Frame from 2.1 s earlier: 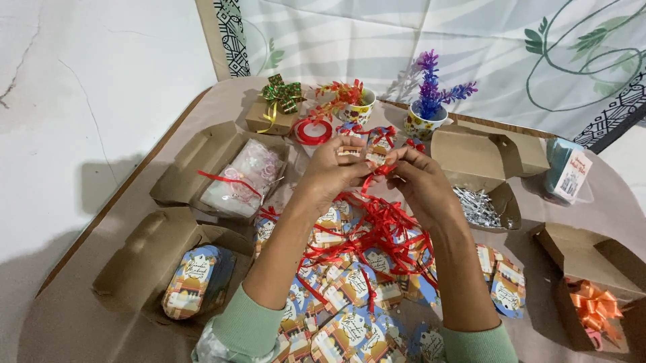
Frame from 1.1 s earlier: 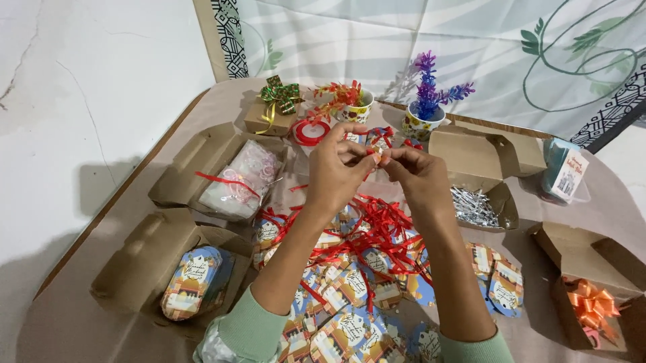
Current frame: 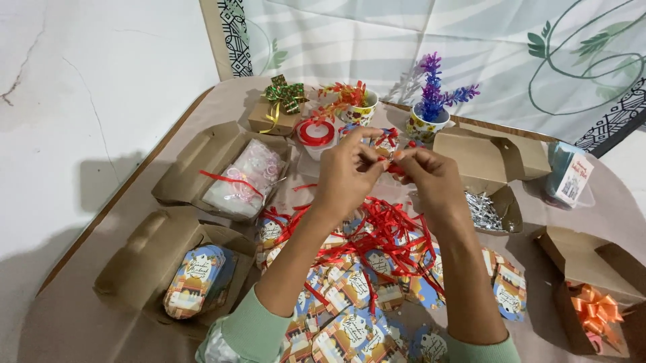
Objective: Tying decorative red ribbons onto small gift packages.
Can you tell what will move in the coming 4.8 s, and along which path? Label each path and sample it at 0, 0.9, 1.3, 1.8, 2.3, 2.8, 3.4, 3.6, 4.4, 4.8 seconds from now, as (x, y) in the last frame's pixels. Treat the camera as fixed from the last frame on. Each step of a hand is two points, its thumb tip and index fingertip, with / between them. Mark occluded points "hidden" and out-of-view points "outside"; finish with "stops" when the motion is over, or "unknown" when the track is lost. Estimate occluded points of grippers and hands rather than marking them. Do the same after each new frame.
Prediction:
left hand: (382, 164)/(381, 133) (385, 170)/(378, 139) (384, 169)/(378, 138) (382, 171)/(375, 146) (377, 173)/(370, 146) (381, 180)/(378, 149) (377, 176)/(373, 145) (379, 173)/(375, 147) (384, 174)/(384, 162) (385, 175)/(387, 165)
right hand: (400, 155)/(391, 159) (398, 154)/(389, 160) (396, 156)/(388, 163) (387, 156)/(380, 163) (385, 156)/(379, 159) (392, 165)/(389, 165) (390, 161)/(387, 156) (384, 160)/(387, 152) (382, 159)/(385, 155) (390, 161)/(398, 145)

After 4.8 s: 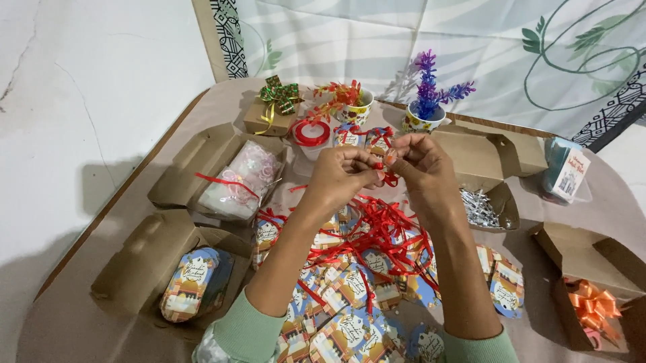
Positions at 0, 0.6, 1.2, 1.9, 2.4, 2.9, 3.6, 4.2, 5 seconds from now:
small red ribbon bow: (385, 171) (388, 177) (382, 169) (381, 170) (375, 178) (373, 181) (370, 182) (370, 182) (354, 185)
left hand: (380, 175)/(382, 164) (383, 182)/(388, 170) (380, 175)/(376, 159) (374, 183)/(365, 147) (326, 220)/(324, 205) (324, 220)/(315, 201) (325, 223)/(319, 200) (325, 215)/(312, 189) (338, 169)/(343, 161)
right hand: (385, 160)/(393, 144) (394, 163)/(405, 151) (382, 159)/(380, 162) (384, 160)/(380, 166) (377, 170)/(376, 177) (373, 171)/(372, 177) (372, 174)/(370, 179) (372, 174)/(371, 179) (349, 179)/(348, 183)

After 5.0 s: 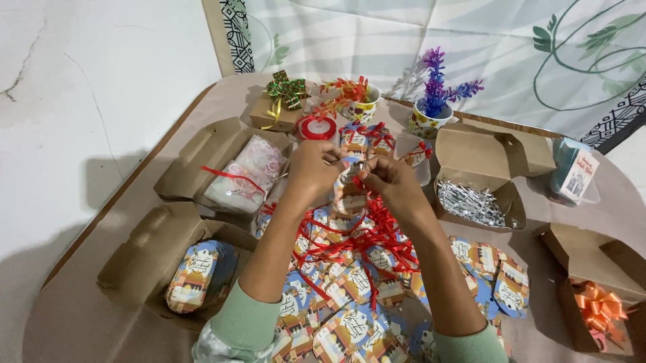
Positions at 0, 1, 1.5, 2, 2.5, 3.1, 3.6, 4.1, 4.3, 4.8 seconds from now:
blue and brown printed gift tag: (349, 190) (355, 179) (359, 181) (362, 184) (364, 185) (366, 187) (366, 187) (366, 184) (365, 180) (367, 178)
left hand: (344, 164)/(349, 157) (350, 170)/(356, 154) (352, 165)/(355, 152) (351, 163)/(355, 152) (350, 167)/(356, 158) (350, 161)/(354, 160) (354, 161)/(357, 161) (355, 166)/(365, 154) (350, 167)/(356, 142) (354, 165)/(363, 152)
right hand: (354, 174)/(354, 178) (357, 173)/(359, 167) (358, 174)/(357, 170) (358, 172)/(355, 168) (356, 171)/(356, 166) (356, 172)/(356, 166) (354, 172)/(355, 167) (358, 173)/(355, 172) (358, 172)/(355, 173) (367, 170)/(363, 173)

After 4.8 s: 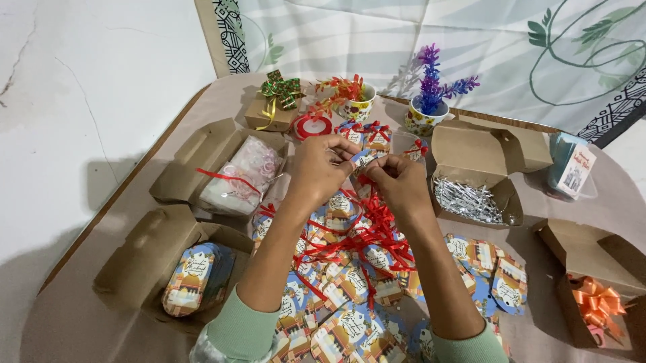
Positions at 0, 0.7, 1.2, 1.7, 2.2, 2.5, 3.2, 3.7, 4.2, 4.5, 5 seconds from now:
small red ribbon bow: (362, 178) (360, 178) (354, 170) (356, 170) (368, 166) (366, 166) (366, 167) (367, 166) (367, 165) (368, 165) (364, 159)
blue and brown printed gift tag: (363, 177) (361, 182) (353, 183) (351, 185) (360, 193) (357, 193) (360, 191) (357, 188) (360, 188) stops
right hand: (363, 170)/(359, 173) (355, 171)/(352, 172) (353, 177)/(349, 163) (364, 170)/(362, 161) (359, 171)/(363, 157) (364, 175)/(361, 160) (361, 171)/(358, 159) (366, 170)/(361, 158) (362, 168)/(358, 160) (362, 168)/(361, 164) (368, 171)/(362, 155)

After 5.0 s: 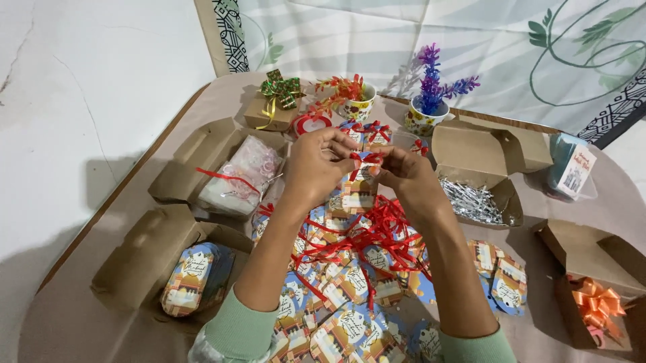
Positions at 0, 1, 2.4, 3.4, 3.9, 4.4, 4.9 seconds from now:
small red ribbon bow: (363, 158) (364, 152) (354, 151) (360, 156) (356, 156) (358, 152) (328, 117)
blue and brown printed gift tag: (360, 183) (366, 179) (360, 177) (359, 182) (358, 180) (359, 175) (336, 137)
left hand: (351, 166)/(356, 146) (356, 161)/(359, 144) (356, 151)/(351, 135) (357, 160)/(347, 142) (349, 161)/(341, 136) (353, 157)/(341, 132) (322, 138)/(316, 127)
right hand: (367, 171)/(362, 154) (376, 156)/(379, 150) (366, 167)/(363, 162) (357, 172)/(363, 183) (353, 174)/(358, 183) (353, 174)/(358, 179) (418, 148)/(418, 138)

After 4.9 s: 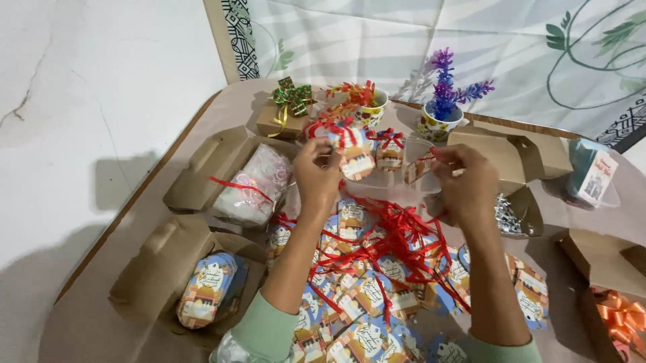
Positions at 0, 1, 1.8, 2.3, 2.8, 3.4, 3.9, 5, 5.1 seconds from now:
small red ribbon bow: (343, 132) (315, 148) (320, 150) (324, 150) (347, 152) (387, 150) (427, 155) stops
blue and brown printed gift tag: (351, 152) (327, 160) (332, 163) (335, 164) (352, 167) (379, 165) (420, 168) stops
left hand: (337, 154)/(331, 142) (314, 165)/(307, 162) (318, 166)/(309, 161) (321, 165)/(311, 160) (339, 168)/(335, 161) (359, 171)/(349, 159) (341, 171)/(339, 159) stops
right hand: (435, 165)/(435, 155) (428, 164)/(433, 149) (418, 163)/(430, 146) (428, 159)/(434, 148) (404, 145)/(404, 128) (400, 155)/(391, 145) (443, 162)/(439, 162) stops

